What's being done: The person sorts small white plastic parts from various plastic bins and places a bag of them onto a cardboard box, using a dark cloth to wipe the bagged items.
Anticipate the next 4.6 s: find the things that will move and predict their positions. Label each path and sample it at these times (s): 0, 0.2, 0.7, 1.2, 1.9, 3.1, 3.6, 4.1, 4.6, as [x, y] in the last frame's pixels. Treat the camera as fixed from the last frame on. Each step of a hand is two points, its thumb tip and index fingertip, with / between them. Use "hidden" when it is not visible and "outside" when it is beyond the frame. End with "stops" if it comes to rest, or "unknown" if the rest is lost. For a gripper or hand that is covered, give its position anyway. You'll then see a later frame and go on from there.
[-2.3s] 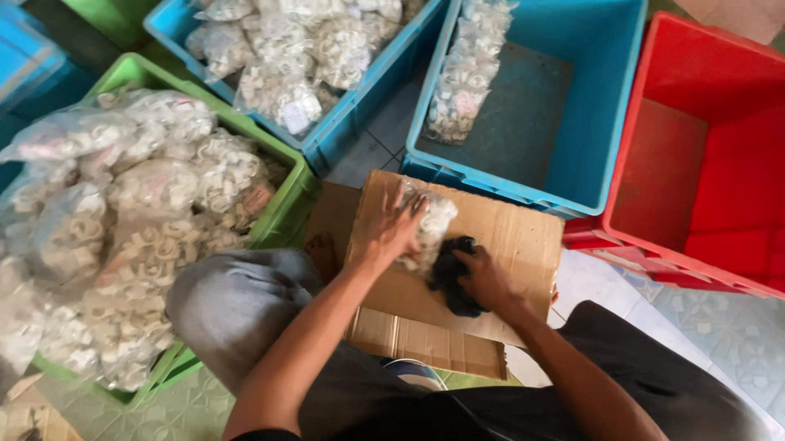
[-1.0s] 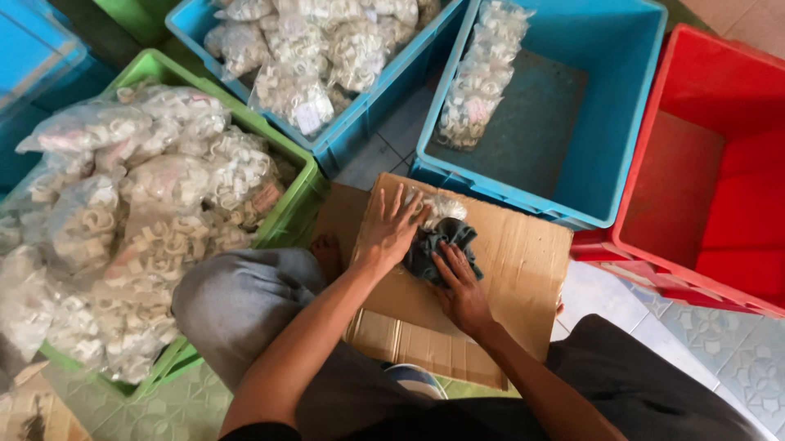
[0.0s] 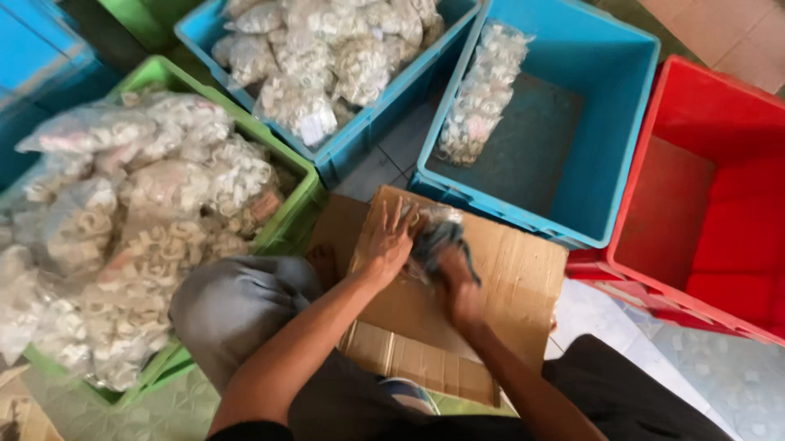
small clear bag of white plastic parts: [432, 225] [436, 226] [434, 229] [425, 242] [426, 252] [433, 244] [437, 245] [436, 250] [443, 238]
dark cloth: [439, 247] [427, 253] [441, 277] [439, 242] [453, 246] [474, 277] [478, 250] [481, 240] [439, 278]
left hand: [414, 235]/[426, 219] [414, 232]/[428, 215] [414, 235]/[426, 216] [413, 236]/[427, 218] [407, 246]/[420, 220] [407, 270]/[435, 228] [408, 270]/[436, 228] [409, 265]/[442, 231] [431, 246]/[442, 233]
right hand: [437, 273]/[439, 254] [443, 270]/[434, 248] [440, 311]/[433, 282] [450, 265]/[446, 238] [468, 255]/[461, 229] [474, 280]/[479, 250] [460, 264]/[470, 260] [467, 249]/[491, 214] [442, 282]/[440, 258]

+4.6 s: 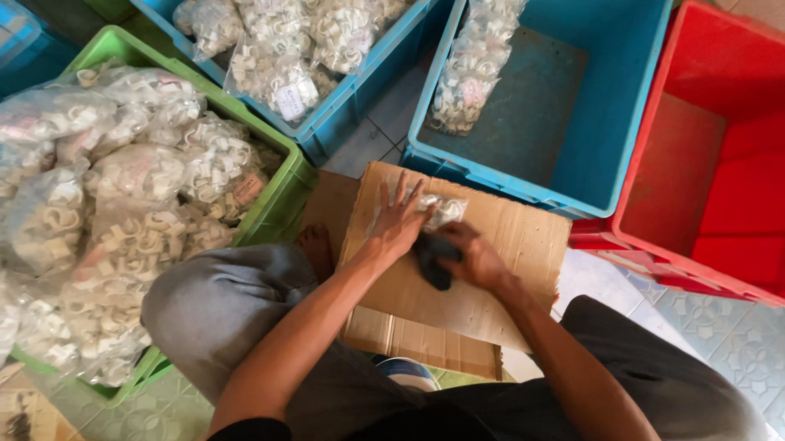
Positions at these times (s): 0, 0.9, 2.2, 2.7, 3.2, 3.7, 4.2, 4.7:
small clear bag of white plastic parts: [438, 214] [430, 236] [430, 238] [432, 240] [430, 228] [424, 224] [424, 231] [421, 234]
dark cloth: [434, 258] [463, 219] [470, 232] [475, 229] [447, 277] [442, 257] [474, 224] [466, 228]
left hand: [426, 224]/[437, 209] [447, 223]/[450, 212] [430, 261]/[431, 204] [435, 241]/[441, 209] [416, 262]/[426, 193] [412, 238]/[427, 200] [408, 264]/[430, 201] [407, 263]/[430, 199]
right hand: [438, 261]/[435, 237] [465, 225]/[466, 208] [474, 237]/[483, 216] [475, 226]/[485, 210] [438, 278]/[436, 257] [438, 263]/[441, 235] [476, 227]/[490, 206] [476, 226]/[486, 203]

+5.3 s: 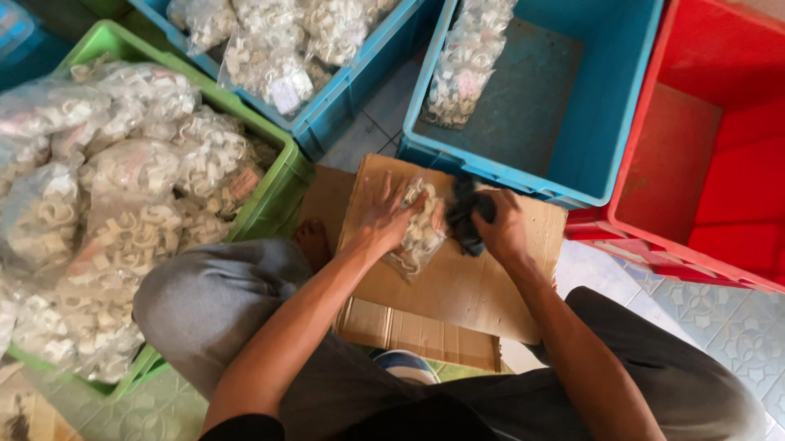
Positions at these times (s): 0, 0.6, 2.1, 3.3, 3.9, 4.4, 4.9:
small clear bag of white plastic parts: [418, 228] [416, 242] [427, 241] [432, 213] stops
dark cloth: [469, 216] [450, 233] [469, 204] [447, 262] [434, 273] [437, 272] [433, 278]
left hand: [407, 259]/[429, 194] [414, 222]/[421, 210] [423, 218]/[441, 207] [422, 256]/[421, 190] [402, 227]/[423, 196] [407, 235]/[427, 203] [411, 225]/[432, 201]
right hand: [474, 214]/[479, 191] [459, 233]/[461, 210] [474, 206]/[477, 187] [446, 260]/[436, 244] [432, 280]/[421, 264] [434, 277]/[425, 257] [431, 285]/[421, 268]

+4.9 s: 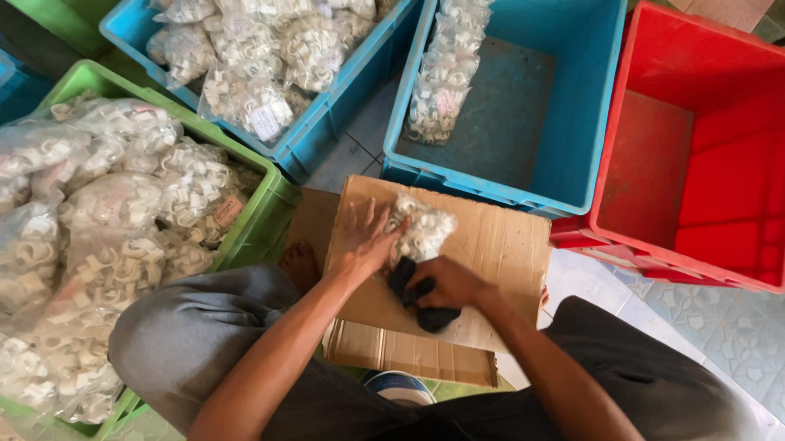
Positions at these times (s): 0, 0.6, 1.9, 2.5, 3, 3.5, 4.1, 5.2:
small clear bag of white plastic parts: [421, 230] [421, 231] [407, 247] [416, 242] [420, 229] [425, 239] [452, 206] [438, 234]
dark cloth: [421, 295] [422, 296] [444, 254] [464, 227] [438, 267] [451, 276] [499, 210] [454, 197]
left hand: [397, 243]/[416, 218] [395, 256]/[412, 217] [401, 284]/[420, 220] [406, 244]/[413, 225] [409, 234]/[420, 223] [414, 236]/[422, 227] [450, 232]/[446, 206] [424, 252]/[443, 220]
right hand: [419, 302]/[408, 286] [418, 302]/[406, 285] [438, 278]/[427, 262] [459, 211]/[470, 190] [438, 284]/[435, 263] [451, 285]/[442, 264] [498, 205]/[518, 196] [458, 218]/[457, 204]

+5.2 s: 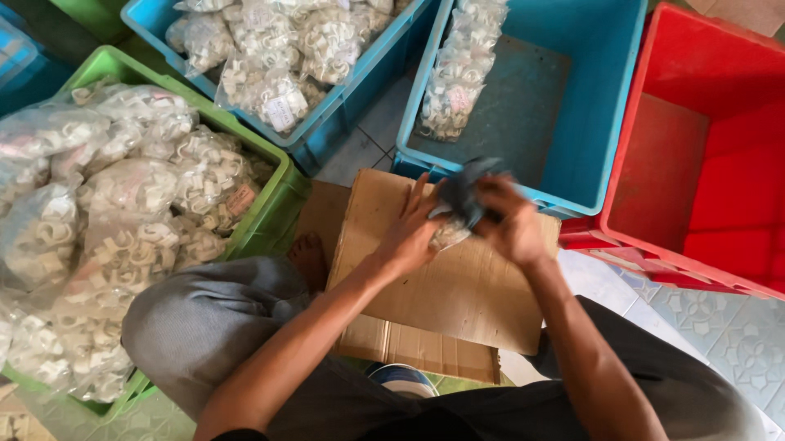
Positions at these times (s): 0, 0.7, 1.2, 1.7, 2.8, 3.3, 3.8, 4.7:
small clear bag of white plastic parts: [449, 229] [464, 196] [457, 191] [410, 255] [439, 229] [430, 232] [444, 229] [445, 218]
dark cloth: [467, 192] [439, 228] [436, 223] [455, 238] [473, 205] [451, 210] [476, 209] [472, 209]
left hand: [434, 247]/[454, 216] [445, 240]/[440, 191] [446, 229]/[436, 191] [442, 254]/[419, 220] [430, 238]/[431, 222] [430, 238]/[436, 214] [429, 243]/[436, 230] [454, 245]/[440, 205]
right hand: [471, 213]/[470, 200] [442, 258]/[435, 243] [446, 251]/[436, 226] [453, 251]/[450, 230] [477, 229]/[475, 209] [464, 241]/[455, 220] [479, 232]/[477, 213] [470, 217]/[475, 211]

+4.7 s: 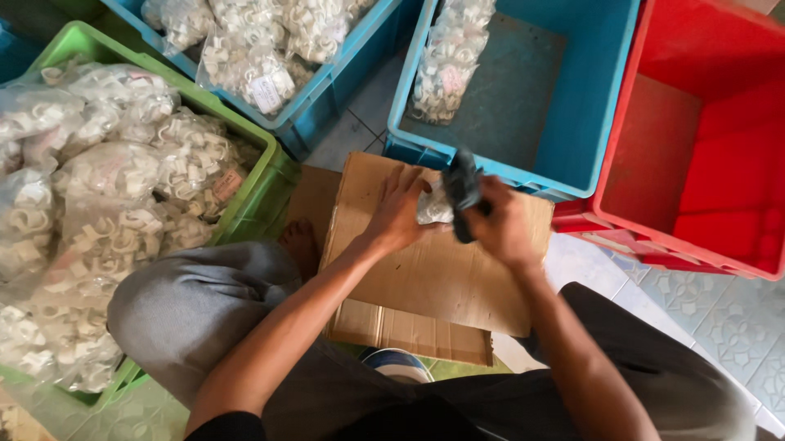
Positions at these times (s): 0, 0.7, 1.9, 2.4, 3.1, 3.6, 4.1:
small clear bag of white plastic parts: [435, 203] [441, 196] [435, 207] [441, 210] [450, 214] [399, 240] [399, 235]
dark cloth: [462, 194] [511, 172] [472, 168] [432, 199] [497, 182] [446, 212] [437, 219]
left hand: [445, 231]/[430, 190] [431, 207]/[425, 197] [440, 210]/[438, 190] [434, 220]/[440, 202] [441, 235]/[440, 215] [426, 255]/[410, 213] [416, 236]/[415, 222]
right hand: [461, 202]/[465, 195] [525, 180]/[525, 177] [471, 187]/[481, 176] [444, 227]/[434, 204] [505, 196]/[503, 180] [457, 219]/[452, 182] [431, 244]/[440, 194]

